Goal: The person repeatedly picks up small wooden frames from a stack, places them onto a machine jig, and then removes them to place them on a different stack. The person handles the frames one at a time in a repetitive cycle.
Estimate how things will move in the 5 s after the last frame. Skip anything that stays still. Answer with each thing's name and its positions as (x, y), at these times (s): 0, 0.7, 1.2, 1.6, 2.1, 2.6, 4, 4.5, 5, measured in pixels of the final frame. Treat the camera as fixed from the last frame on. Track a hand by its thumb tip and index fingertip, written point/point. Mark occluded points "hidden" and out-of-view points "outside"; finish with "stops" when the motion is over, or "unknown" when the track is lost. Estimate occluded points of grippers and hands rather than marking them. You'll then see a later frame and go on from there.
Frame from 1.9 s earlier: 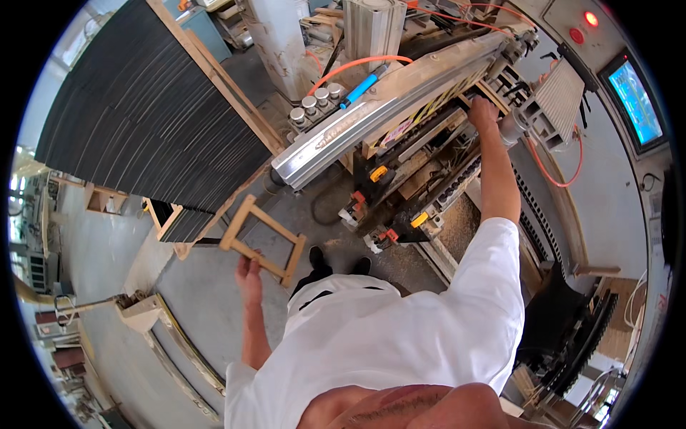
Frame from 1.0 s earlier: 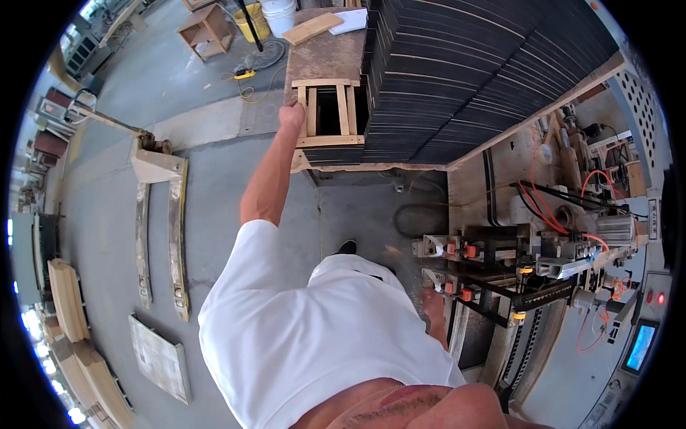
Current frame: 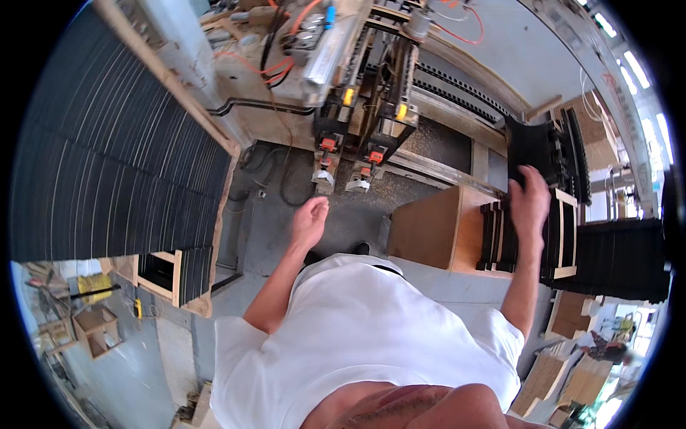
small wooden frame: (388, 21) (388, 21) (388, 21) (394, 30) (399, 55) (388, 58) (310, 167) (317, 180) (315, 194)
small wooden frame: (562, 234) (577, 216) (557, 168) (532, 129) (441, 60) (403, 54) (391, 17) stops
left hand: (325, 207)/(325, 201) (382, 82)/(384, 83) (389, 41)/(384, 41) (383, 30)/(376, 38) (380, 69)/(381, 69) (378, 76)/(378, 74) (293, 188)/(292, 185) (306, 195)/(302, 195) (309, 202)/(305, 203)
right hand: (516, 182)/(525, 169) (563, 242)/(569, 235) (550, 210)/(556, 198) (531, 172)/(534, 157) (444, 90)/(442, 80) (403, 74)/(404, 63) (386, 33)/(383, 27) (383, 29)/(380, 26) (385, 27)/(382, 23)

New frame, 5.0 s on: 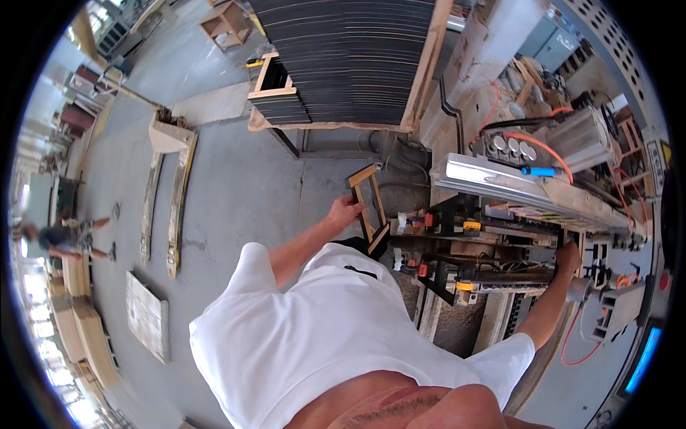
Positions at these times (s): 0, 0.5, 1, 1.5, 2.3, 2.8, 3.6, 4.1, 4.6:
small wooden frame: (369, 208) (305, 158) (274, 78) (287, 76) (271, 77) stops
small wooden frame: (573, 253) (580, 256) hidden hidden (570, 263) (570, 263) (565, 254) (529, 265) (492, 275)
small wooden frame: hidden hidden hidden hidden outside outside (509, 382) (540, 276) (545, 264)
left hand: (363, 205)/(363, 201) (284, 154)/(289, 151) (254, 70)/(259, 70) (266, 66)/(266, 67) (394, 233)/(400, 234) (486, 260)/(486, 261) (556, 244)/(551, 244) (508, 264)/(515, 265) (466, 252)/(473, 250)
right hand: (564, 251)/(568, 247) (563, 251)/(571, 248) (491, 236)/(493, 234) (375, 245)/(377, 244) outside outside (451, 389)/(459, 391) (514, 285)/(522, 284) (527, 266)/(535, 262)

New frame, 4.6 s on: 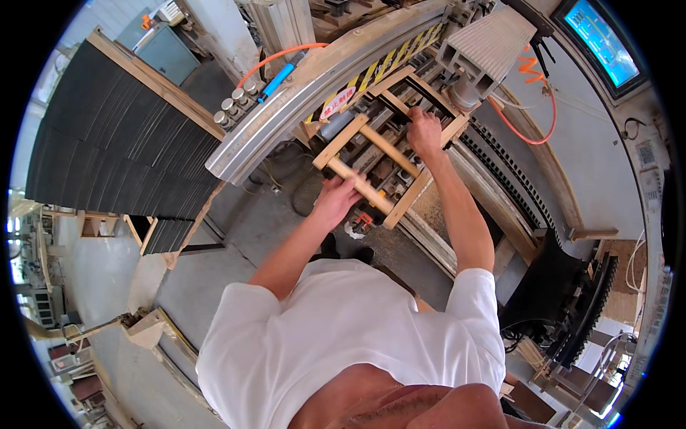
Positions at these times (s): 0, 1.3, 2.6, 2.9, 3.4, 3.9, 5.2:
small wooden frame: (372, 172) (286, 207) (181, 259) (135, 249) (144, 217) (129, 226) (136, 232)
small wooden frame: (419, 107) (439, 72) (450, 64) (427, 77) stops
left hand: (350, 178)/(357, 171) (278, 219)/(281, 215) (172, 269)/(178, 263) (127, 260)/(134, 254) (138, 218)/(140, 221) (162, 228)/(152, 218) (341, 191)/(346, 185)
right hand: (413, 125)/(413, 115) (434, 82)/(432, 80) (430, 70)/(435, 62) (372, 110)/(376, 102) (309, 250)/(310, 246) (316, 252)/(317, 247) (457, 401)/(471, 400)

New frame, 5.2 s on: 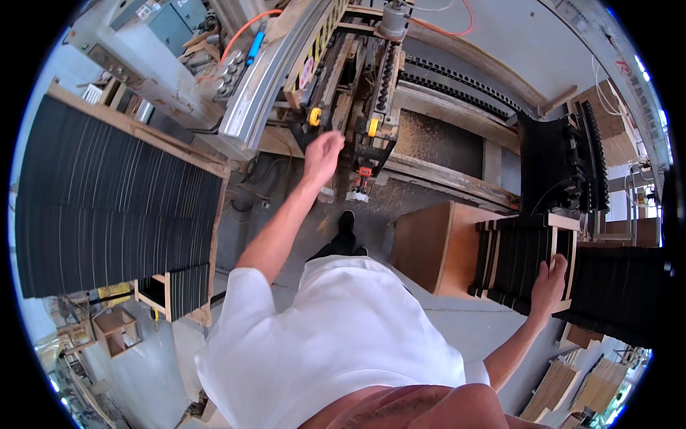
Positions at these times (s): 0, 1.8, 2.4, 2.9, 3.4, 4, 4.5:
small wooden frame: (362, 21) (354, 122) (297, 174) (291, 194) (301, 200) (306, 200) (302, 214)
small wooden frame: (562, 263) (364, 43) (366, 21) (368, 19) hidden hidden (358, 21)
left hand: (340, 139)/(341, 134) (335, 145)/(335, 136) (281, 201)/(282, 194) (271, 216)/(273, 212) (283, 217)/(285, 216) (288, 217)/(289, 217) (298, 219)/(297, 221)
right hand: (546, 264)/(556, 257) (362, 57)/(356, 48) (364, 32)/(362, 27) (366, 31)/(364, 28) (349, 16)/(343, 12) (349, 35)/(344, 33) (358, 29)/(356, 29)

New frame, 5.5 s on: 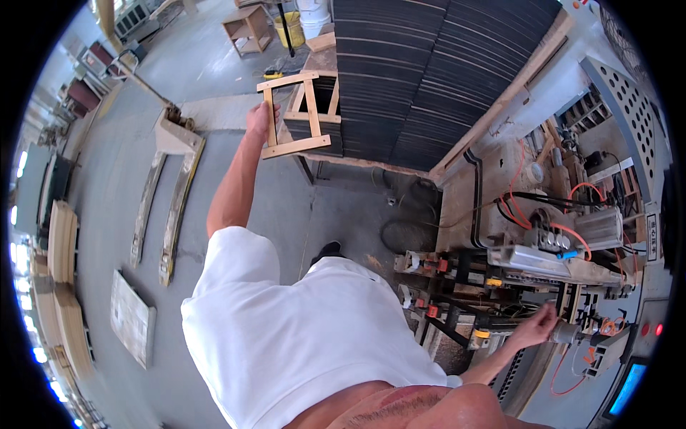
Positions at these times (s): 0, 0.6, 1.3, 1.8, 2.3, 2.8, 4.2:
small wooden frame: (293, 115) (322, 100) stops
small wooden frame: (568, 304) (568, 304) (568, 304) (568, 304) (568, 304) (564, 301) (483, 322)
small wooden frame: outside outside outside outside outside outside (548, 309)
left hand: (268, 101)/(278, 105) (307, 81)/(303, 83) (416, 269)/(417, 272) (483, 317)/(481, 316) (547, 306)/(539, 306) (558, 297)/(552, 298) (452, 302)/(456, 299)
right hand: (545, 304)/(549, 301) (392, 293)/(391, 294) outside outside outside outside (537, 306)/(545, 302)

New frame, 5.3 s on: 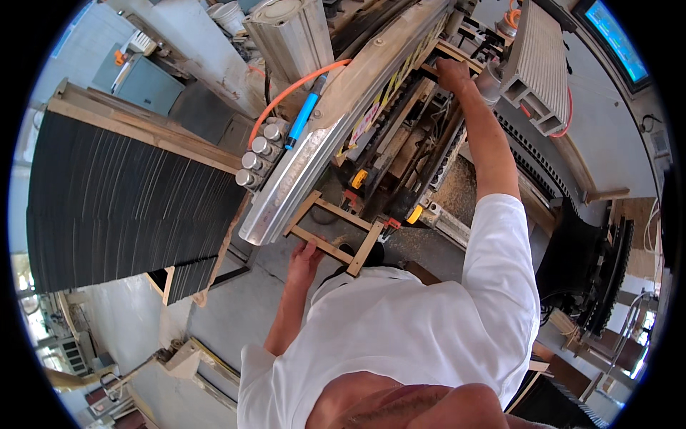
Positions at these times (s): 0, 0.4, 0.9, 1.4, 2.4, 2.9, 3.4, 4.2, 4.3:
small wooden frame: (336, 232) (329, 243) (316, 251) (253, 277) (163, 261) (164, 257) (154, 281) stops
left hand: (312, 242)/(317, 236) (314, 252)/(317, 246) (307, 261)/(309, 256) (248, 290)/(251, 284) (154, 266)/(155, 265) (156, 264)/(159, 267) (199, 286)/(199, 279) (438, 98)/(434, 105) (443, 84)/(438, 94)
right hand: (444, 75)/(442, 69) (441, 74)/(438, 68) (442, 72)/(438, 66) (439, 69)/(443, 62) (343, 266)/(344, 259) (346, 275)/(348, 272) (453, 328)/(464, 318) (502, 397)/(510, 395) (504, 397)/(512, 395)

